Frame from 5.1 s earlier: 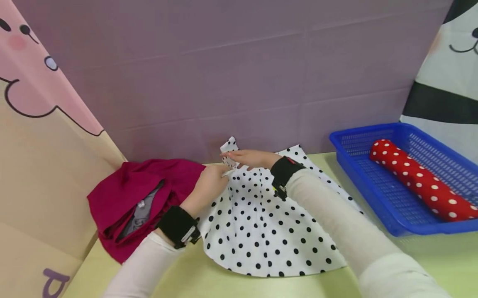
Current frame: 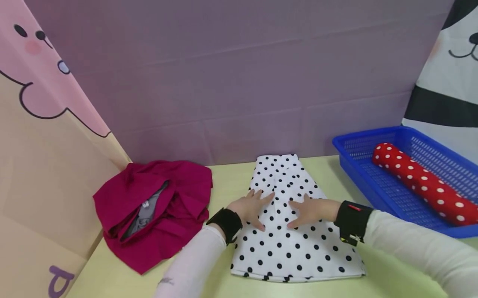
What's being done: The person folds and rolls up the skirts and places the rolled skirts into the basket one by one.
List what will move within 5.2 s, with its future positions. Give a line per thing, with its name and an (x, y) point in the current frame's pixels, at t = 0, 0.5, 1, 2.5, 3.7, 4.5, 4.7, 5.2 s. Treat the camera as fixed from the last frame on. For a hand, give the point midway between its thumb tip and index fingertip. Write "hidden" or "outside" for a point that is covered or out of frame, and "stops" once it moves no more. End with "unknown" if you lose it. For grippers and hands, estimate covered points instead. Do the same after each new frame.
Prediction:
white skirt with black polka dots: (289, 218) (291, 221) (288, 216) (283, 205) (282, 200) stops
left hand: (271, 212) (277, 218) (281, 221) (251, 217) (244, 206) (246, 216) (249, 222) (265, 233)
right hand: (290, 214) (287, 209) (280, 201) (295, 220) (297, 213) (298, 208) (300, 202) (304, 190)

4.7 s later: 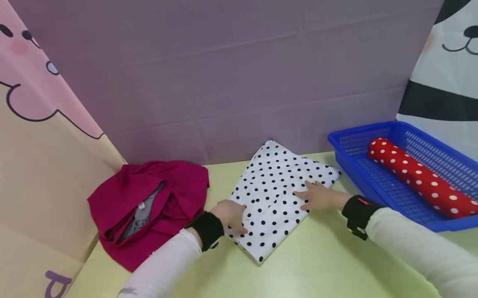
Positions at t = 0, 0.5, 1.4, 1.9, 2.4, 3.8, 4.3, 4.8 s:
left hand: (247, 220) (263, 231) (263, 232) (263, 235) (272, 245) (281, 245) (282, 234) (278, 233)
right hand: (298, 199) (301, 187) (303, 221) (306, 223) (321, 243) (311, 245) (310, 239) (313, 236)

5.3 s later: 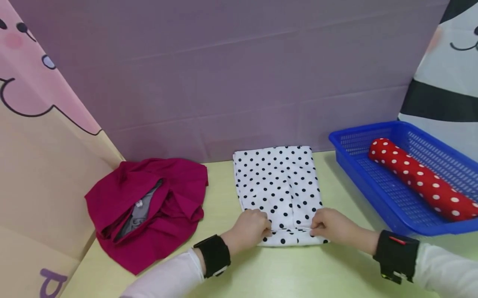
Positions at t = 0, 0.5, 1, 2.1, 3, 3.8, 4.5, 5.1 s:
left hand: (272, 232) (285, 236) (287, 241) (282, 232) (280, 229) (284, 224) (287, 226) (288, 222)
right hand: (312, 234) (308, 238) (308, 239) (304, 229) (307, 224) (302, 220) stops

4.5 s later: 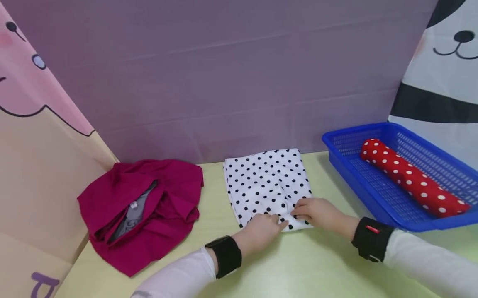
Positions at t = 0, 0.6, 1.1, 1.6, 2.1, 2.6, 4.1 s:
white skirt with black polka dots: (269, 192) (269, 192) (269, 191) (269, 193) (270, 201) stops
right hand: (297, 216) (295, 219) (297, 218) (291, 217) (293, 226) (290, 226) (285, 220)

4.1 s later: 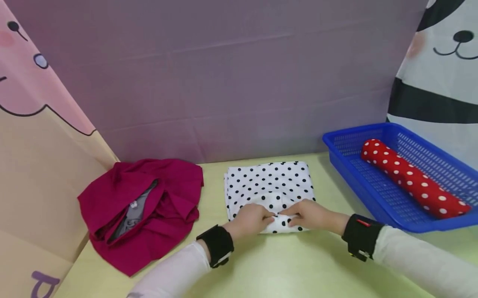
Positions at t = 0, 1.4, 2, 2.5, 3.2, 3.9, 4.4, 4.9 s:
white skirt with black polka dots: (270, 199) (270, 194) (270, 191) stops
left hand: (276, 220) (270, 220) (271, 208) (272, 201) (269, 206) (269, 204) (271, 196) (270, 203)
right hand: (285, 220) (286, 215) (282, 208) (284, 205) (281, 204) (277, 196) (277, 198) (277, 202)

